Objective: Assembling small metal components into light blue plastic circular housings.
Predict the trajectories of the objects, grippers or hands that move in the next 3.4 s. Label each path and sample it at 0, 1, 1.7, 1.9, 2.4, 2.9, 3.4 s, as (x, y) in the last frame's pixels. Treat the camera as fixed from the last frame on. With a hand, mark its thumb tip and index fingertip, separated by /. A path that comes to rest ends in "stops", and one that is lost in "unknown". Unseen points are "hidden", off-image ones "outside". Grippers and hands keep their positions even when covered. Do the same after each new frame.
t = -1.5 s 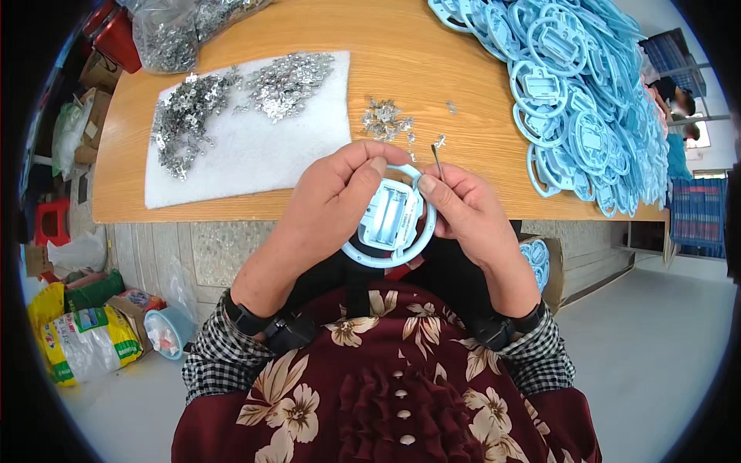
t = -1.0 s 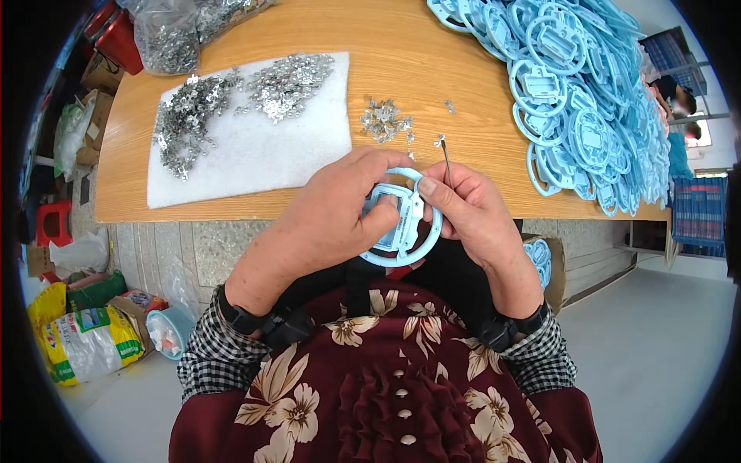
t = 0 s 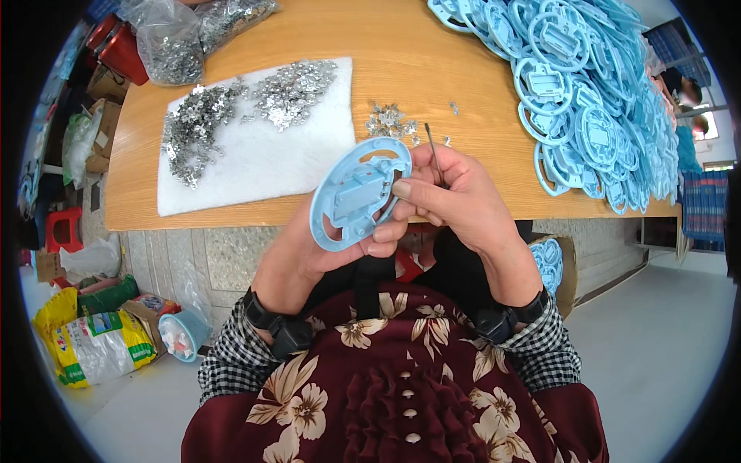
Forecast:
light blue circular housing: (360, 193) (295, 232) (281, 218) (291, 209) (348, 213) (358, 185) (360, 186)
small screwdriver: (435, 156) (293, 115) (291, 115) (321, 109) (389, 125) (416, 160) (394, 185)
small metal contact clip: hidden hidden (267, 155) (291, 150) (365, 161) hidden hidden
left hand: (362, 170)/(403, 184) (284, 197)/(298, 190) (259, 171)/(275, 166) (276, 161)/(291, 165) (349, 166)/(355, 170) (329, 153)/(349, 138) (332, 160)/(351, 144)
right hand: (400, 181)/(396, 166) (276, 133)/(281, 124) (272, 151)/(286, 135) (298, 155)/(314, 142) (378, 156)/(382, 167) (396, 174)/(400, 172) (399, 188)/(388, 166)

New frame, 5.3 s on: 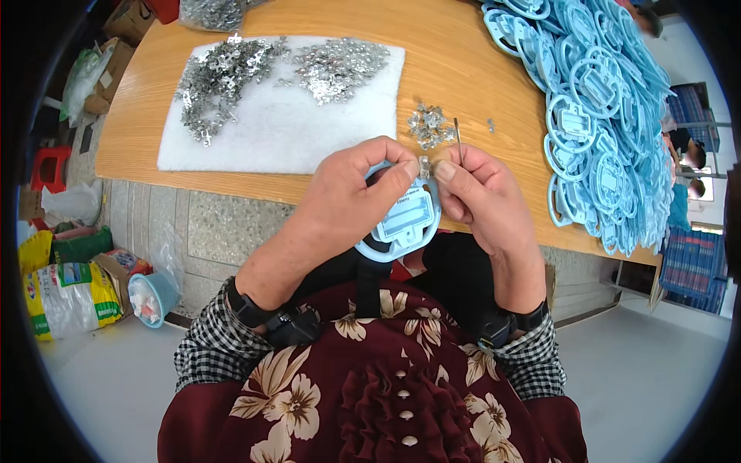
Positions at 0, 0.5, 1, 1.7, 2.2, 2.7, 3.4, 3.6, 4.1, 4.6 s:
light blue circular housing: (397, 213) (404, 215) (402, 197) (401, 197) (402, 200) stops
small screwdriver: (459, 144) (465, 146) (467, 173) (461, 174) (453, 173) (457, 174) (443, 191) (455, 190) (436, 171) (454, 175)
left hand: (413, 171)/(412, 176) (413, 167)/(420, 171) (384, 157)/(405, 152) (384, 155)/(406, 152) (389, 163)/(408, 158) (391, 163)/(410, 160) (385, 162)/(405, 158) (385, 162)/(405, 158) (387, 161)/(406, 155) (387, 161)/(406, 151)
right hand: (442, 162)/(439, 184) (448, 173)/(445, 189) (442, 195)/(447, 195) (443, 197)/(447, 195) (440, 203)/(450, 204) (443, 192)/(452, 191) (448, 196)/(439, 175) (448, 197)/(448, 183) (431, 182)/(441, 187) (457, 187)/(454, 175)

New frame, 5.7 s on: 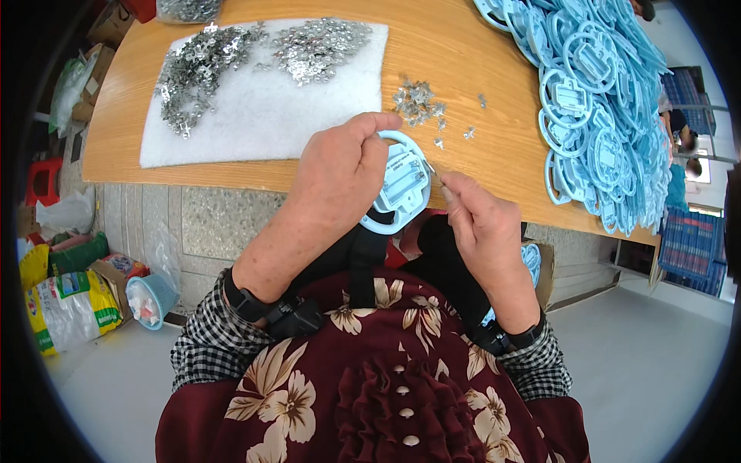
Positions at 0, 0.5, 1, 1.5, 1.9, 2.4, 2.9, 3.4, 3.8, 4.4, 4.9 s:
light blue circular housing: (395, 182) (394, 182) (394, 180) (396, 181) (397, 182) (395, 182) (422, 192) (429, 207) (410, 184) (403, 169) (420, 173)
small screwdriver: (439, 179) (434, 190) (435, 188) (438, 189) (435, 190) (427, 180) (487, 166) (506, 164) (488, 163) (467, 155) (458, 170)
left hand: (372, 137)/(389, 128) (371, 137)/(388, 125) (369, 137)/(389, 124) (370, 136)/(389, 124) (372, 138)/(390, 125) (369, 137)/(386, 125) (395, 149)/(419, 125) (429, 171)/(444, 148) (426, 164)/(447, 160) (417, 143)/(437, 136) (415, 152)/(402, 124)
right hand: (446, 195)/(441, 177) (440, 198)/(437, 183) (443, 198)/(437, 177) (446, 202)/(439, 176) (448, 200)/(438, 176) (447, 204)/(439, 182) (476, 177)/(459, 190) (492, 181)/(475, 187) (474, 171)/(468, 163) (471, 172)/(467, 150) (467, 183)/(466, 165)

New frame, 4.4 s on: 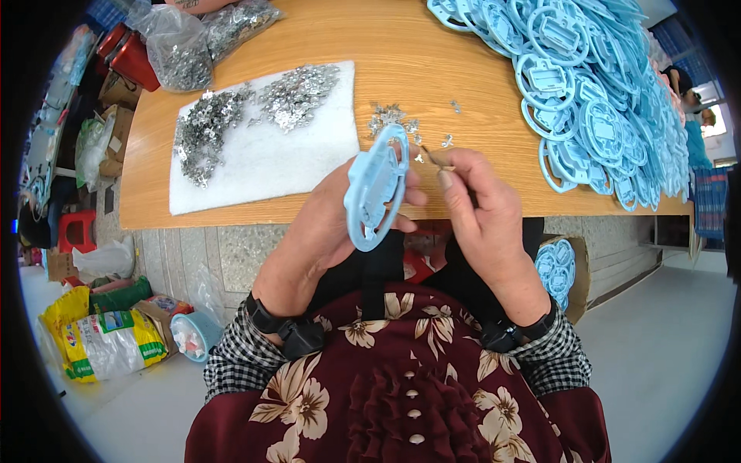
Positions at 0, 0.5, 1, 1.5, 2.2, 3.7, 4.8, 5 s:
light blue circular housing: (377, 188) (404, 188) (405, 189) (407, 188) (371, 169) (489, 240) hidden hidden
small screwdriver: (438, 163) (437, 178) (426, 174) (427, 173) (429, 170) (555, 214) hidden hidden
light blue circular housing: hidden hidden hidden hidden hidden hidden (480, 9) (460, 4)
left hand: (381, 162)/(407, 151) (394, 170)/(382, 147) (394, 171)/(382, 149) (397, 167)/(382, 148) (367, 148)/(403, 130) (470, 208)/(491, 213) (475, 41)/(503, 34) (438, 30)/(451, 23)
right hand: (444, 178)/(438, 158) (448, 189)/(442, 172) (444, 190)/(434, 173) (447, 195)/(440, 177) (439, 186)/(426, 160) (531, 223)/(520, 233) (559, 201)/(571, 181) (550, 200)/(564, 180)

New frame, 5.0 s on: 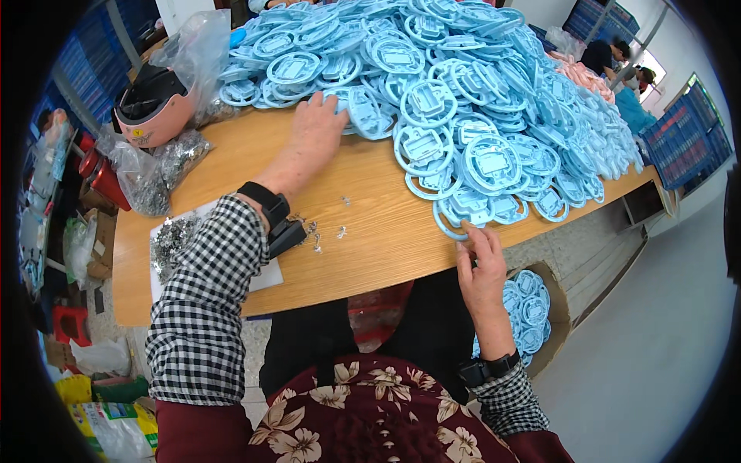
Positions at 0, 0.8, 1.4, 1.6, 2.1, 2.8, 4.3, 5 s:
small screwdriver: hidden (443, 253) (446, 261) (449, 265) (433, 233) (418, 241) (358, 233) (360, 259)
light blue circular housing: hidden (365, 174) (362, 133) (356, 118) (365, 247) (363, 275) (334, 288) (335, 291)
light blue circular housing: (330, 106) (252, 143) stops
light blue circular housing: (368, 112) (321, 128) stops
left hand: (329, 130)/(339, 119) (312, 154)/(307, 140) (336, 139)/(342, 133) (329, 130)/(330, 126) (334, 255)/(347, 251) (334, 269)/(349, 257) (323, 241)/(327, 246) (318, 248)/(330, 247)
right hand: (460, 247)/(465, 225) (438, 259)/(441, 237) (440, 266)/(442, 248) (439, 262)/(440, 247) (401, 237)/(392, 234) (391, 251)/(384, 257) (337, 243)/(352, 237) (347, 270)/(350, 262)

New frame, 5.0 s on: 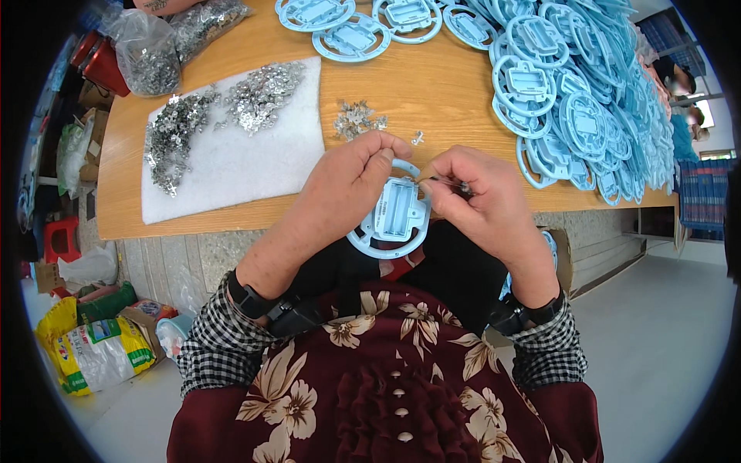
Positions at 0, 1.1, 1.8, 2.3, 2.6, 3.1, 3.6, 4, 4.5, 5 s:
small screwdriver: (449, 182) (460, 169) (419, 193) (417, 194) (431, 184) (454, 166) (465, 161) (424, 181) (433, 214) (456, 184)
light blue circular housing: (390, 210) (389, 206) (389, 208) (387, 210) (388, 210) (399, 207) (420, 201) (381, 191) (402, 186) (413, 229)
left hand: (389, 153)/(400, 155) (391, 181)/(403, 166) (378, 165)/(400, 158) (377, 165)/(398, 162) (379, 166)/(398, 161) (385, 162)/(409, 157) (403, 187)/(414, 149) (385, 169)/(408, 135) (403, 160)/(422, 147) (414, 203)/(423, 184)
right hand: (430, 191)/(433, 182) (453, 180)/(450, 171) (440, 207)/(424, 187) (442, 213)/(425, 191) (440, 212)/(429, 196) (443, 191)/(434, 176) (471, 184)/(450, 180) (433, 200)/(426, 177) (406, 249)/(416, 200) (453, 214)/(446, 212)

